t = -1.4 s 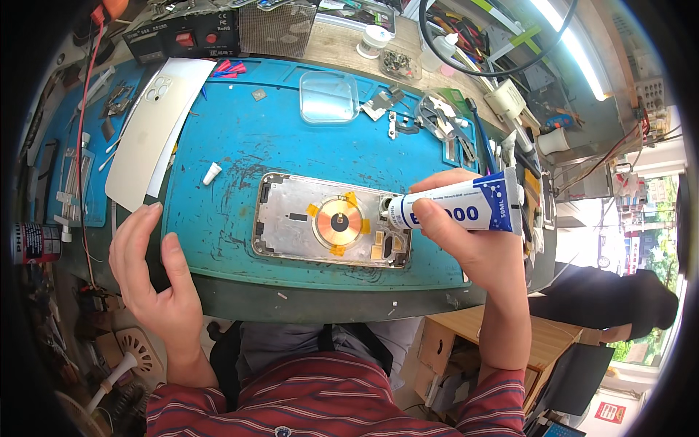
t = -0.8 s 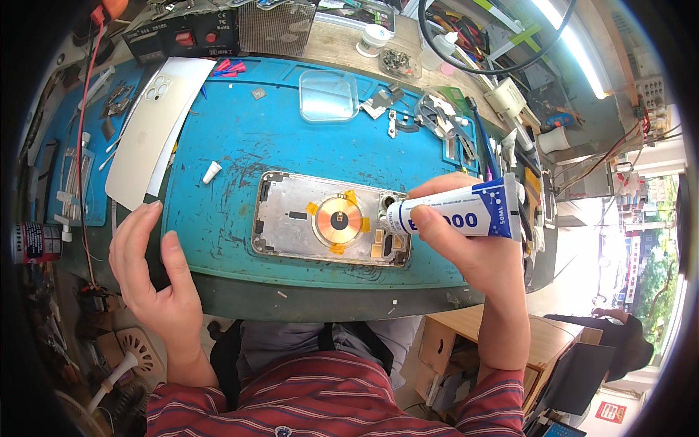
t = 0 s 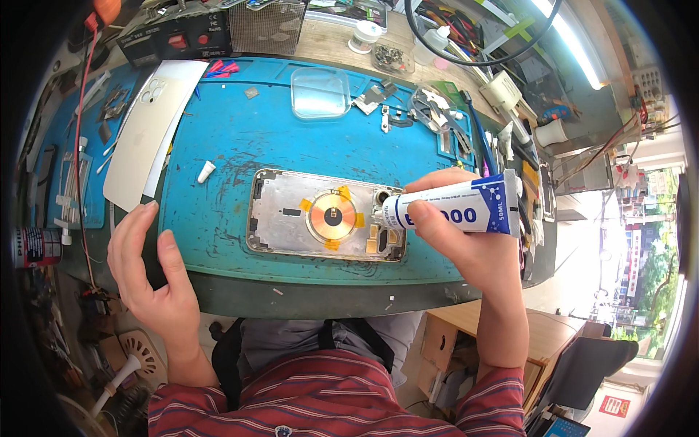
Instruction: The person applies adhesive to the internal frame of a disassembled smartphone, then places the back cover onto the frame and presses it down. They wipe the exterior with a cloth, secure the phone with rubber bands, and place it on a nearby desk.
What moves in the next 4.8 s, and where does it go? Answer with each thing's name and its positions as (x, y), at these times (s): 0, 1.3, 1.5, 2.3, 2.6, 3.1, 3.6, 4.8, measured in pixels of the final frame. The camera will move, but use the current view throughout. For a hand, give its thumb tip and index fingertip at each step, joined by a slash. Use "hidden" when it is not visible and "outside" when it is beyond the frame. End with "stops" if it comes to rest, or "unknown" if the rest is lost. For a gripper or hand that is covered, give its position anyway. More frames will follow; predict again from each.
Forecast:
white and blue B-7000 glue tube: (451, 209) (476, 221) (477, 220) (469, 220) (469, 218) (468, 214) (475, 211) (449, 197)
right hand: (410, 212)/(411, 196) (450, 214)/(446, 201) (451, 214)/(447, 201) (441, 216)/(438, 204) (436, 210)/(438, 200) (434, 208)/(437, 196) (443, 203)/(443, 187) (422, 192)/(416, 180)

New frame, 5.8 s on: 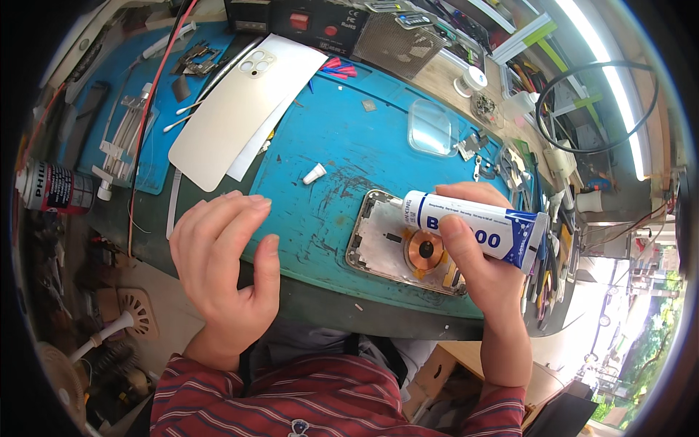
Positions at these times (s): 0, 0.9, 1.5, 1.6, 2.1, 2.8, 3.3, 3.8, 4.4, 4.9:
white and blue B-7000 glue tube: (473, 226) (462, 261) (455, 260) (464, 251) (454, 243) (458, 239) (462, 231) (469, 226) (476, 223) (482, 224)
right hand: (437, 222)/(443, 195) (423, 268)/(427, 235) (414, 268)/(419, 238) (424, 257)/(428, 225) (415, 249)/(419, 219) (420, 241)/(425, 214) (428, 231)/(429, 207) (436, 221)/(438, 200) (452, 216)/(447, 197) (459, 215)/(452, 198)

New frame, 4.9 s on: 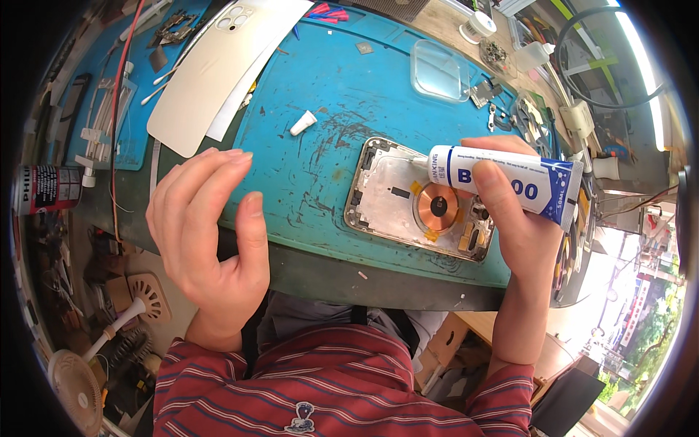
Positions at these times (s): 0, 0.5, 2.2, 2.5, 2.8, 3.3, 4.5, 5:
white and blue B-7000 glue tube: (502, 178) (506, 182) (495, 195) (500, 197) (494, 196) (477, 197) (497, 217) (486, 217)
right hand: (476, 166)/(466, 149) (480, 170)/(470, 154) (462, 185)/(458, 164) (469, 187)/(462, 170) (463, 188)/(456, 170) (435, 191)/(437, 172) (466, 209)/(463, 190) (448, 211)/(449, 191)

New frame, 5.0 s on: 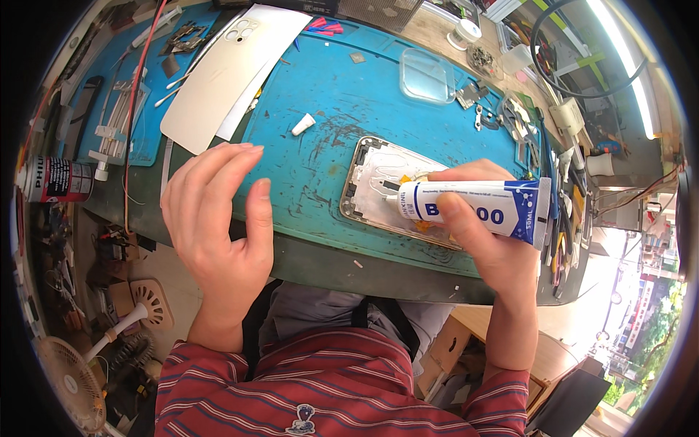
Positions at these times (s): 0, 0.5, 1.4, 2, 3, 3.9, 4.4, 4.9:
white and blue B-7000 glue tube: (472, 205) (456, 203) (482, 220) (464, 218) (490, 234) (505, 244) (512, 242) (518, 235)
right hand: (436, 201)/(437, 183) (417, 203)/(419, 182) (447, 214)/(448, 194) (424, 214)/(427, 193) (459, 228)/(459, 209) (480, 237)/(478, 221) (489, 236)/(485, 220) (496, 226)/(492, 211)

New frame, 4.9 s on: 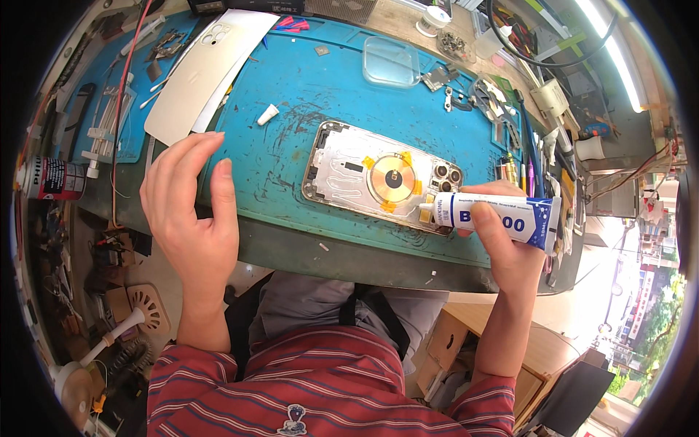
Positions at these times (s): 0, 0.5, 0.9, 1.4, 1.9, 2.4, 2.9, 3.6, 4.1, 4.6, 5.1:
white and blue B-7000 glue tube: (496, 215) (499, 214) (493, 224) (499, 206) (501, 194) (499, 180) (500, 175) (494, 164) (485, 154) (467, 148) (457, 148)
right hand: (471, 206)/(467, 192) (475, 202)/(471, 189) (470, 218)/(465, 202) (480, 193)/(473, 180) (480, 181)/(473, 169) (475, 168)/(470, 159) (478, 161)/(470, 152) (467, 152)/(464, 145) (454, 144)/(451, 138) (435, 137)/(433, 129) (425, 139)/(421, 128)

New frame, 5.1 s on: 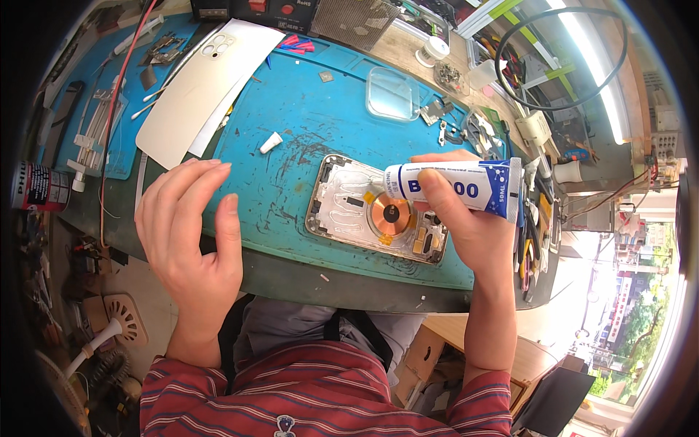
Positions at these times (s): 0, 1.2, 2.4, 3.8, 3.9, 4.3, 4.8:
white and blue B-7000 glue tube: (451, 185) (484, 195) (488, 216) (476, 255) (476, 253) (448, 241) (449, 242)
right hand: (422, 176)/(418, 163) (461, 183)/(455, 174) (467, 205)/(462, 197) (449, 249)/(447, 234) (449, 247)/(447, 234) (412, 240)/(415, 219) (412, 241)/(415, 220)

